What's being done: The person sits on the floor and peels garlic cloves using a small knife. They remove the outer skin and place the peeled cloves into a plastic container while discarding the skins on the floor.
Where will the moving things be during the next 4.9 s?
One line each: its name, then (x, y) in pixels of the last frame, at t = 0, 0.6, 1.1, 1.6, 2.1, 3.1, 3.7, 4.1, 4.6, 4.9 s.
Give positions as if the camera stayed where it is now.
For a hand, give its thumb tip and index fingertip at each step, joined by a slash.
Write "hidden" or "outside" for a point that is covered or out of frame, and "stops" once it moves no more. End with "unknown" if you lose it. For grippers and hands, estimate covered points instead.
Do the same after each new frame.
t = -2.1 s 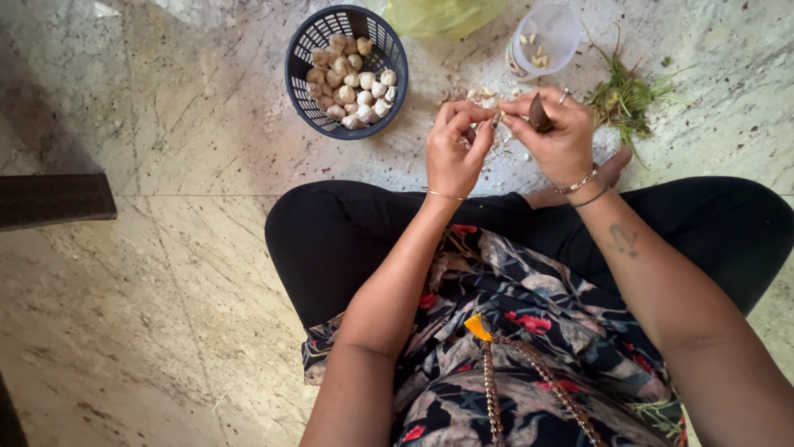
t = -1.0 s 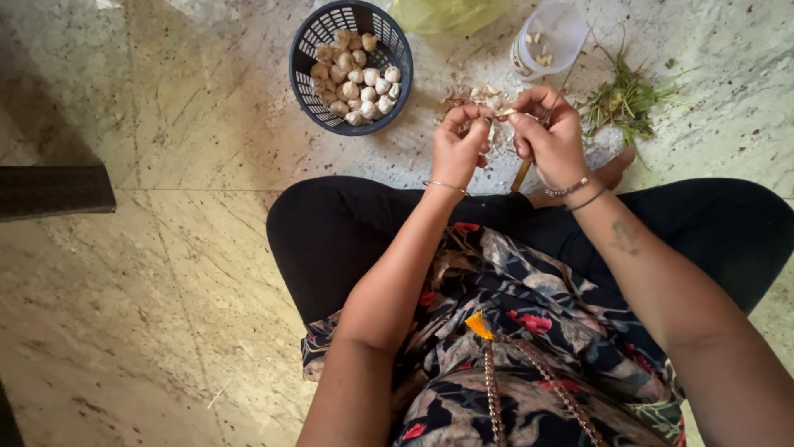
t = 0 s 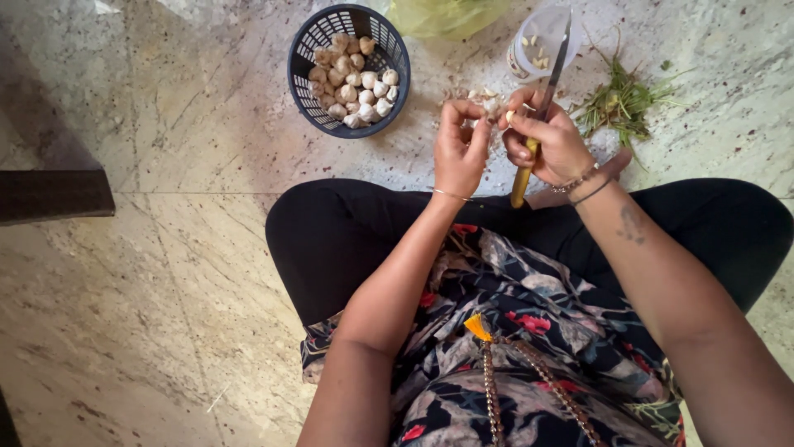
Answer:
small knife with yellow-brown handle: (541, 114) (541, 114) (541, 111) (550, 107) (583, 116) (531, 124) (531, 129) (524, 129) (504, 131) (505, 128)
small garlic clove: hidden hidden hidden hidden hidden (482, 108) (493, 125) (489, 125) (473, 120) (474, 119)
left hand: (487, 118)/(478, 111) (500, 121)/(501, 107) (498, 122)/(498, 110) (487, 121)/(483, 115) (462, 121)/(460, 105) (445, 116)/(444, 105) (486, 130)/(490, 122) (477, 128)/(490, 117) (469, 121)/(484, 104) (474, 115)/(482, 103)
right hand: (519, 116)/(515, 108) (516, 116)/(517, 103) (514, 118)/(518, 107) (523, 105)/(526, 100) (566, 69)/(572, 40) (478, 112)/(483, 102) (503, 134)/(501, 116) (497, 126)/(500, 112) (492, 139)/(497, 119) (490, 135)/(498, 120)

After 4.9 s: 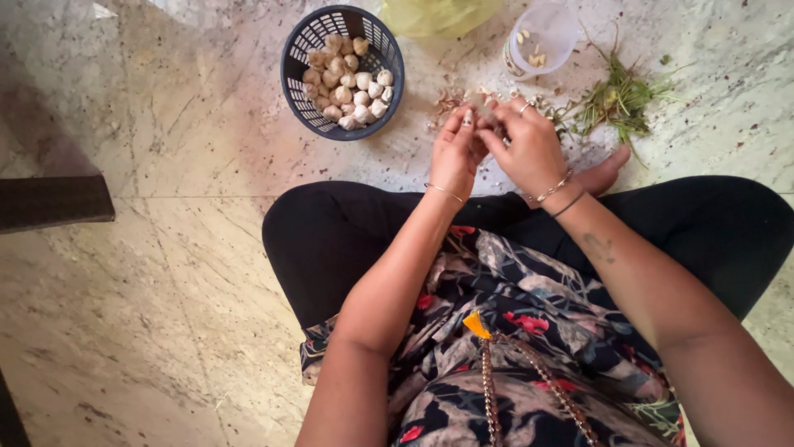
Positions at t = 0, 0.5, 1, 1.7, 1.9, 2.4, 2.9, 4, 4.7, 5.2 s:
small knife with yellow-brown handle: (499, 125) (536, 109) (528, 110) (518, 129) (510, 122) (521, 122) (498, 113) (494, 129) (496, 127) (492, 143)
small garlic clove: (469, 117) (494, 121) (487, 119) (469, 120) (474, 114) (484, 113) (482, 115) (487, 134) (484, 131) (485, 125)
left hand: (469, 113)/(477, 101) (494, 132)/(486, 114) (478, 124)/(482, 129) (463, 117)/(470, 119) (468, 116)/(473, 122) (476, 119)/(477, 117) (477, 120)/(482, 111) (487, 128)/(490, 136) (485, 125)/(487, 124) (492, 139)/(503, 119)
right hand: (484, 133)/(492, 118) (504, 115)/(499, 112) (495, 128)/(496, 123) (492, 122)/(496, 109) (483, 134)/(486, 114) (492, 122)/(493, 117) (505, 122)/(492, 94) (493, 139)/(476, 111) (494, 128)/(480, 105) (493, 149)/(480, 124)

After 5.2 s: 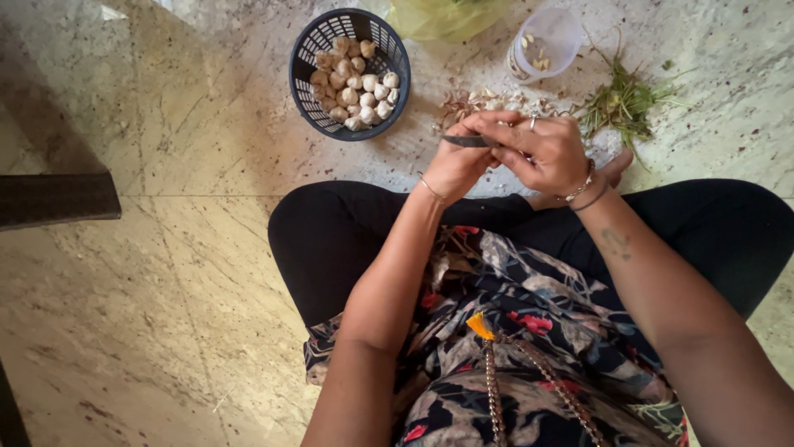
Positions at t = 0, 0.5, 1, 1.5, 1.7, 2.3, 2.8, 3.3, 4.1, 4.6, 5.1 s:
small knife with yellow-brown handle: (494, 143) (483, 158) (537, 108) (538, 107) (535, 107) (521, 115) (534, 125) (535, 112) (526, 109) (577, 97) (500, 124)
small garlic clove: (486, 125) (487, 118) (494, 120) (503, 114) (502, 114) (497, 119) (499, 115) (495, 117) (501, 123) (556, 53) hidden
left hand: (494, 139)/(505, 119) (486, 120)/(493, 113) (485, 124)/(488, 119) (493, 122)/(496, 112) (493, 121)/(495, 113) (490, 125)/(485, 120) (489, 125)/(490, 117) (488, 125)/(488, 114) (486, 122)/(487, 122) (479, 120)/(470, 120) (436, 106)/(483, 91)
right hand: (495, 149)/(481, 124) (494, 159)/(470, 144) (504, 127)/(511, 109) (508, 118)/(512, 106) (508, 118)/(513, 104) (498, 129)/(506, 110) (506, 117)/(503, 110) (504, 117)/(505, 111) (506, 124)/(507, 119) (565, 55)/(560, 49) (482, 135)/(484, 115)

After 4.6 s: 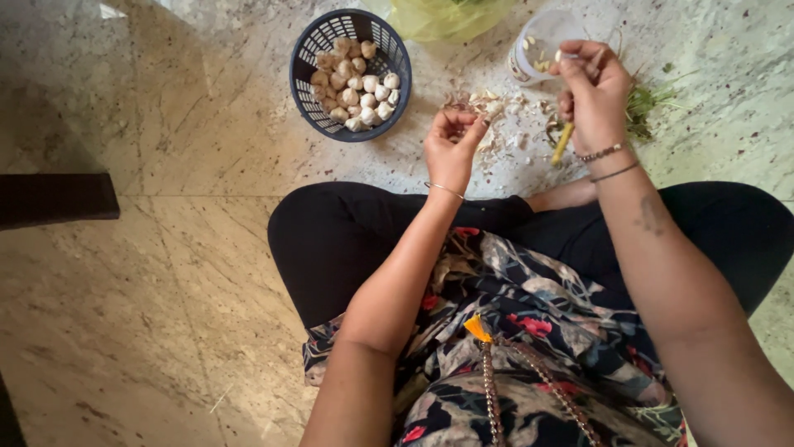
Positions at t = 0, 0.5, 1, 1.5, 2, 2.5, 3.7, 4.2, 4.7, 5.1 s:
small knife with yellow-brown handle: (579, 99) (503, 125) (513, 118) (539, 112) (518, 108) (511, 119) (511, 124) (517, 116) (516, 115) (504, 121)
small garlic clove: hidden hidden hidden (498, 115) (491, 115) (504, 129) (496, 139) (503, 128) (503, 126) (493, 128)
left hand: (482, 121)/(473, 121) (439, 107)/(486, 93) (454, 106)/(491, 89) (482, 122)/(488, 109) (479, 119)/(488, 115) (492, 128)/(497, 129) (484, 124)/(495, 117) (496, 133)/(502, 126) (496, 131)/(503, 122) (491, 130)/(496, 129)
right hand: (568, 58)/(563, 51) (485, 136)/(487, 116) (489, 131)/(492, 118) (500, 123)/(508, 114) (513, 121)/(507, 67) (504, 140)/(490, 98) (503, 143)/(489, 109) (509, 131)/(496, 90) (509, 128)/(499, 92) (501, 124)/(484, 101)

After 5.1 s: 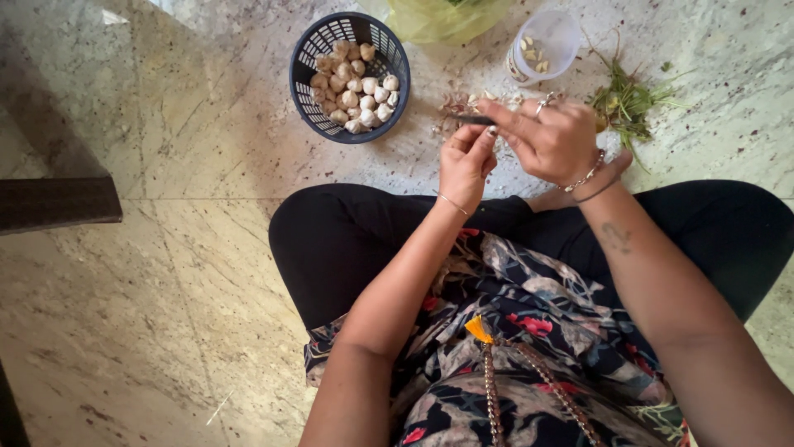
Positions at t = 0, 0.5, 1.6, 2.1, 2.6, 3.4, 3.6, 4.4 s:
small knife with yellow-brown handle: (502, 123) (521, 123) (544, 114) (537, 110) (537, 111) (544, 109) stops
small garlic clove: (493, 129) (487, 116) (505, 115) (499, 122) (499, 118) (508, 124) (508, 122) (501, 119)
left hand: (490, 131)/(496, 130) (480, 122)/(486, 109) (494, 125)/(495, 116) (494, 128)/(489, 122) (482, 121)/(486, 118) (489, 125)/(490, 126) (486, 117)/(484, 116) (494, 126)/(491, 114)
right hand: (500, 126)/(482, 103) (514, 137)/(521, 130) (512, 119)/(516, 111) (505, 124)/(512, 116) (508, 121)/(511, 116) (518, 123)/(518, 116) (518, 121)/(516, 113) (510, 121)/(510, 113)

